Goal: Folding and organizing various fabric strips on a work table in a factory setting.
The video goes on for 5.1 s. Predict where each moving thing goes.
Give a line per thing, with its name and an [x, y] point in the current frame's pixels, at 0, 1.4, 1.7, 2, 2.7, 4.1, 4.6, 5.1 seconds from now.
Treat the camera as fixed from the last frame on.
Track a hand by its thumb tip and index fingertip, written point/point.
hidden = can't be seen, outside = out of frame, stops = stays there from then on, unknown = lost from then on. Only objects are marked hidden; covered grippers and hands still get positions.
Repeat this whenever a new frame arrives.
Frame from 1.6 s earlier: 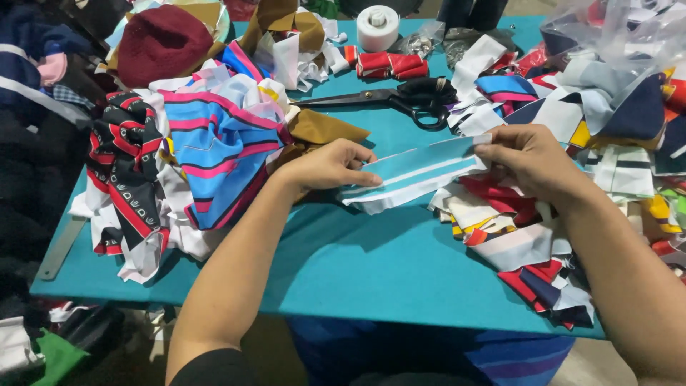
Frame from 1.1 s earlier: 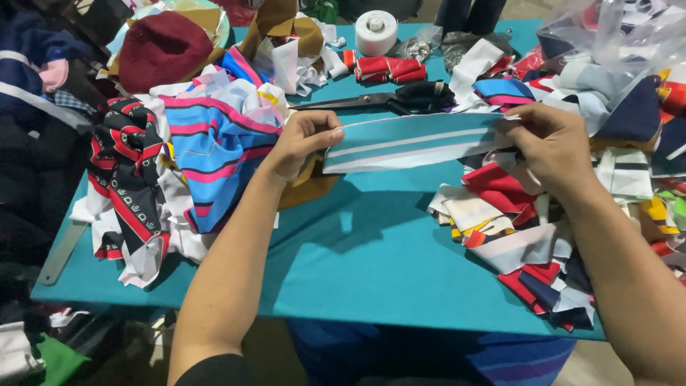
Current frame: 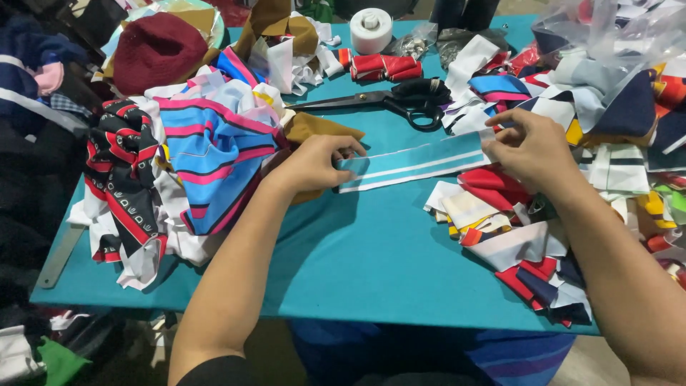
teal fabric strip with white stripes: [414, 164] [422, 169] [426, 168] [432, 171] [374, 188] [406, 184] [416, 184] [396, 195]
left hand: [355, 178]/[366, 158] [361, 186]/[359, 179] [364, 193]/[361, 180] [378, 196]/[374, 175] [366, 164]/[365, 161] [385, 177]/[391, 173] [390, 180]/[408, 180] [381, 170]/[387, 161]
right hand: [486, 144]/[487, 125] [500, 130]/[493, 128] [507, 126]/[500, 129] [497, 123]/[494, 127] [378, 168]/[378, 168] [425, 171]/[426, 166] [437, 153]/[437, 148] [407, 174]/[404, 166]

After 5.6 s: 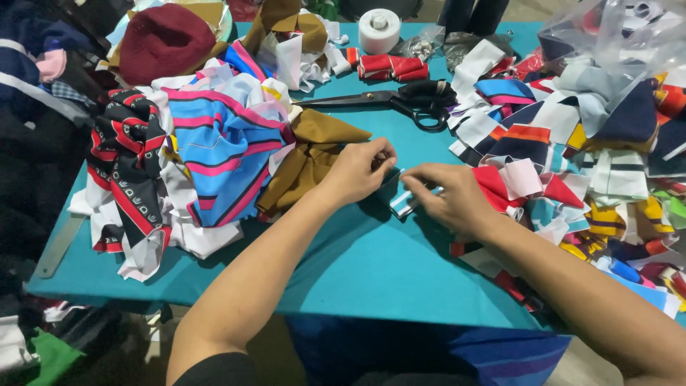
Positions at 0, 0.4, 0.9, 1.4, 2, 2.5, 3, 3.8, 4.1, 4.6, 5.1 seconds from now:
teal fabric strip with white stripes: [401, 197] [401, 195] [410, 189] [410, 189] [408, 188] [409, 189] [411, 185] [408, 184] [413, 181] [418, 174] [417, 174]
left hand: [393, 161]/[392, 160] [404, 166]/[406, 148] [410, 176]/[398, 182] [407, 178]/[405, 182] [404, 173]/[402, 180] [405, 174]/[404, 181] [406, 172]/[408, 177] [404, 171]/[406, 178] [409, 168]/[410, 176] [417, 177]/[409, 180] [412, 174]/[416, 168]
right hand: [403, 180]/[397, 177] [409, 185]/[414, 179] [415, 172]/[412, 166] [450, 184]/[440, 151] [458, 167]/[435, 148] [450, 190]/[441, 161] [436, 164]/[442, 144] [426, 172]/[432, 157] [418, 180]/[414, 178] [424, 172]/[418, 168] [423, 175]/[418, 164]

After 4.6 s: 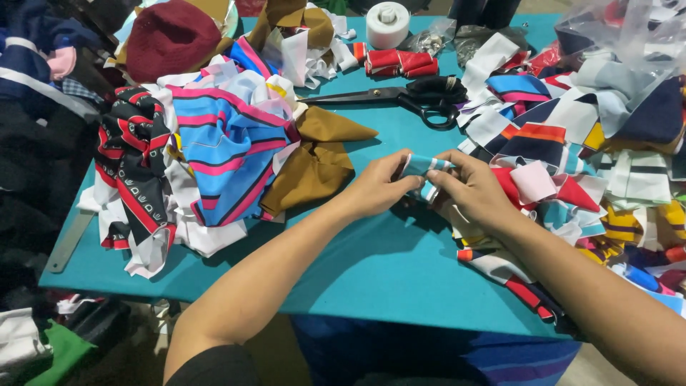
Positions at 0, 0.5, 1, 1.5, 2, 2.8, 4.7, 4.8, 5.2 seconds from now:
teal fabric strip with white stripes: [424, 175] [424, 174] [423, 176] [416, 185] [423, 172] [456, 143] hidden hidden hidden
left hand: [423, 177]/[415, 181] [418, 174]/[423, 168] [416, 170]/[419, 162] [409, 174]/[418, 168] [410, 176]/[418, 165] [451, 145]/[461, 155] [527, 185]/[528, 171] [525, 184]/[526, 171] [522, 178]/[527, 171]
right hand: [431, 172]/[425, 167] [430, 176]/[425, 164] [431, 174]/[420, 160] [430, 182]/[408, 169] [427, 178]/[424, 169] [465, 150]/[463, 139] outside outside [578, 131]/[584, 115]

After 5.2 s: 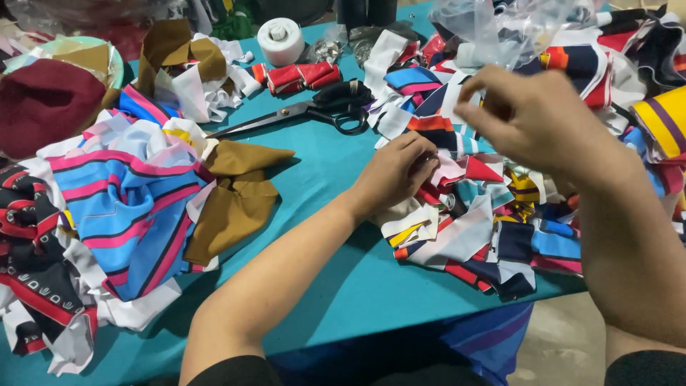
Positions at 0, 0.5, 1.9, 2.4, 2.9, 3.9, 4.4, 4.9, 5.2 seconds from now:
navy fabric strip with red-orange edge: [434, 130] [432, 131] [349, 180] [348, 192] [349, 200] [356, 189] [331, 156] [352, 182] [337, 160]
left hand: [434, 165]/[436, 156] [429, 148]/[430, 115] [338, 176]/[330, 165] [348, 188]/[350, 170] [332, 190]/[338, 193] [356, 188]/[352, 188] [273, 153]/[283, 166] [359, 185]/[363, 161] [305, 159]/[313, 171]
right hand: [460, 115]/[462, 98] [450, 137]/[450, 116] [367, 195]/[354, 150] [364, 186]/[350, 164] [355, 208]/[355, 202] [366, 184]/[359, 177] [387, 159]/[380, 152] [370, 174]/[362, 168] [379, 166]/[370, 153]

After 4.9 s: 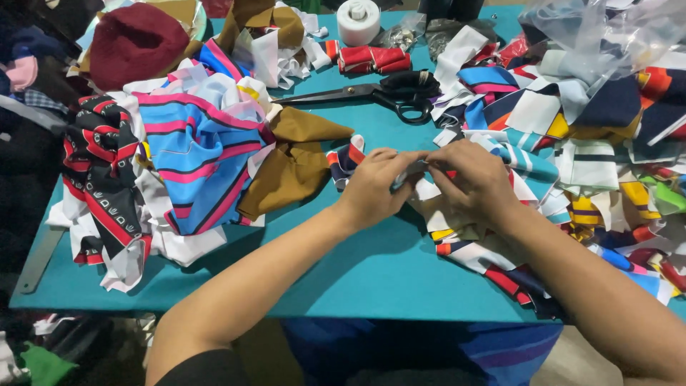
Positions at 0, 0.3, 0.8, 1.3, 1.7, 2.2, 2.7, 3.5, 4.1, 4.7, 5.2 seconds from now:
navy fabric strip with red-orange edge: [409, 172] [401, 147] [379, 136] [345, 146] [366, 147] [378, 158] [398, 180] [418, 152] [409, 156] [428, 144] [421, 188]
bunch of white and yellow fabric scraps: [443, 216] [443, 216] [428, 210] [524, 135] [546, 134] stops
left hand: [415, 176]/[427, 152] [371, 139]/[377, 152] [313, 120]/[337, 106] [325, 127]/[338, 128] [357, 136]/[375, 133] [381, 158]/[396, 145] [387, 160]/[405, 152] [378, 152]/[383, 143] [385, 90]/[396, 79] [380, 108]/[404, 100] [420, 155]/[429, 122]
right hand: [429, 167]/[423, 159] [439, 161]/[434, 146] [429, 244]/[430, 200] [558, 131]/[563, 105] [420, 239]/[399, 201] [462, 215]/[453, 195] [404, 179]/[407, 187] [438, 153]/[440, 144] [417, 190]/[403, 143] [432, 152]/[431, 152] [406, 176]/[407, 181]

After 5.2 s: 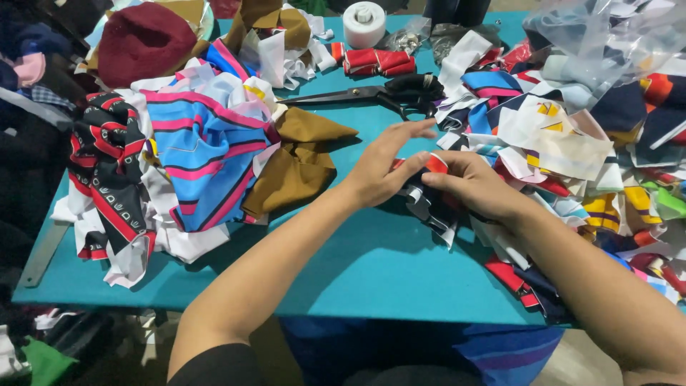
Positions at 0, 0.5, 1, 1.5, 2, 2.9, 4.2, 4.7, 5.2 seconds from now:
navy fabric strip with red-orange edge: [427, 188] [415, 168] [425, 178] [413, 166] [413, 162] [401, 161] [404, 173] [401, 179] [404, 170]
left hand: [426, 155]/[437, 122] [407, 146]/[402, 155] [416, 155]/[421, 136] [401, 152]/[401, 146] [405, 148]/[413, 148] [399, 150]/[410, 156] [423, 159]/[432, 147] [420, 152]/[436, 150] [419, 161]/[421, 143]
right hand: [412, 175]/[413, 180] [421, 161]/[420, 166] [421, 171]/[416, 169] [422, 173]/[421, 169] [428, 160]/[427, 159] [412, 175]/[413, 165] [425, 147]/[421, 145] [428, 153]/[423, 153] [425, 154]/[420, 160]

